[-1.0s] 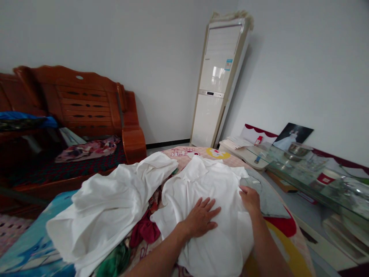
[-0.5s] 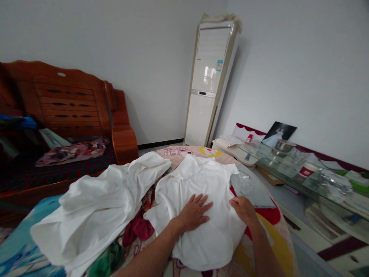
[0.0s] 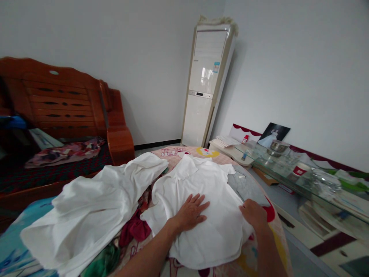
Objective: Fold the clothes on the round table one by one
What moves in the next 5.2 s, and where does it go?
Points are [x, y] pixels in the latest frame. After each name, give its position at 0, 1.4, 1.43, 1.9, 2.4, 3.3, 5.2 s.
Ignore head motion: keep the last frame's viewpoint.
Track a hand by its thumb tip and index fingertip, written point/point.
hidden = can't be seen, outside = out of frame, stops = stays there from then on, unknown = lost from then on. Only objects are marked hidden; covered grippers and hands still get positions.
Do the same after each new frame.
white T-shirt: [199, 206] [201, 209] [201, 209] [200, 209] [203, 208] [200, 208] [207, 207]
left hand: [207, 219]/[210, 204] [194, 201]/[195, 192] [192, 198]/[192, 190] [173, 175]/[176, 169] [177, 169]/[179, 162] [163, 194]/[160, 196] [171, 172]/[173, 169]
right hand: [242, 204]/[244, 208] [212, 196]/[211, 192] [211, 196]/[209, 192] [212, 198]/[209, 194] [212, 198]/[210, 194] [213, 199]/[210, 195] [188, 212]/[189, 212]

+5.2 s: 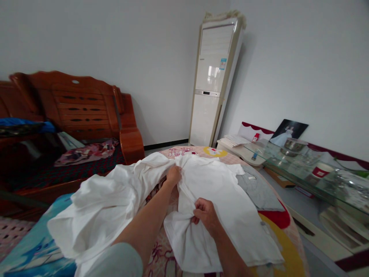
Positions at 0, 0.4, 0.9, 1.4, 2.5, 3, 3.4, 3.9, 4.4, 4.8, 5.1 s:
left hand: [178, 171]/[180, 169] [169, 171]/[173, 169] [179, 197]/[177, 201] unknown
right hand: [194, 212]/[195, 212] [182, 214]/[181, 212] [187, 207]/[184, 208] [201, 195]/[193, 194] [208, 204]/[204, 199] [184, 217]/[178, 211] [183, 224]/[178, 219] [198, 223]/[205, 228] [205, 205]/[207, 213] [193, 198]/[189, 191] [193, 201]/[190, 195]

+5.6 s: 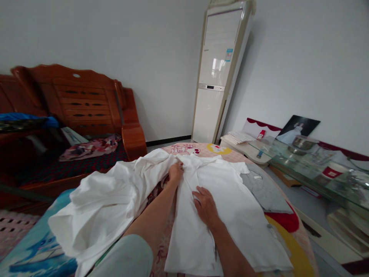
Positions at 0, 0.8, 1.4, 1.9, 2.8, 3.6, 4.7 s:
right hand: [196, 200]/[192, 193] [199, 198]/[195, 192] [204, 196]/[201, 189] [203, 214]/[202, 196] [175, 268]/[177, 256] [182, 265]/[175, 261] [176, 264]/[179, 265]

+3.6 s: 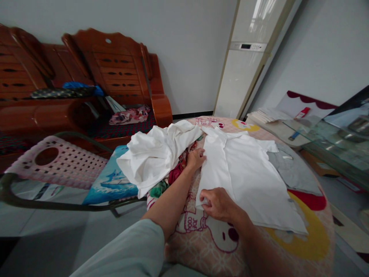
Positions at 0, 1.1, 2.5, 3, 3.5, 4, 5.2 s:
right hand: [206, 205]/[201, 202] [201, 204]/[203, 205] [199, 210]/[198, 206] [198, 203]/[197, 205] [203, 202]/[203, 202] [206, 208]/[199, 205] [211, 208]/[208, 205]

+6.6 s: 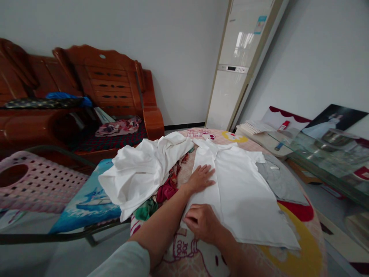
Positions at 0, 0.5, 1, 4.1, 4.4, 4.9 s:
white T-shirt: [233, 189] [231, 187] [229, 188] [220, 187] stops
left hand: [214, 182]/[215, 170] [218, 193]/[222, 178] [221, 194]/[223, 178] [223, 203]/[235, 209] [223, 201]/[233, 205] [222, 193]/[228, 189]
right hand: [188, 217]/[192, 224] [220, 188]/[219, 193] [279, 198]/[276, 198] [237, 145]/[235, 143] [234, 162]/[231, 159] [229, 174]/[226, 170]

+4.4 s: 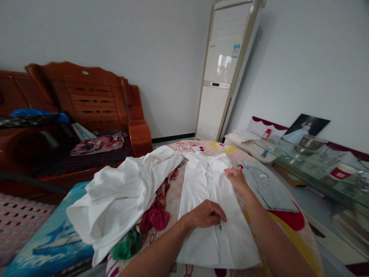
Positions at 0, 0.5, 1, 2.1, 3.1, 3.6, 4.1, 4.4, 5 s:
left hand: [217, 220]/[228, 223] [215, 210]/[221, 205] [215, 212]/[221, 206] [214, 207]/[219, 201] [213, 206]/[218, 199] [209, 201]/[210, 189] [211, 204]/[212, 190] [212, 205]/[213, 190] [211, 209]/[212, 191]
right hand: [224, 174]/[222, 171] [221, 188]/[218, 183] [212, 173]/[212, 174] [229, 219]/[232, 225] [218, 218]/[214, 204] [212, 200]/[211, 188] [212, 199]/[211, 188] [213, 199]/[211, 188] [220, 197]/[217, 189]

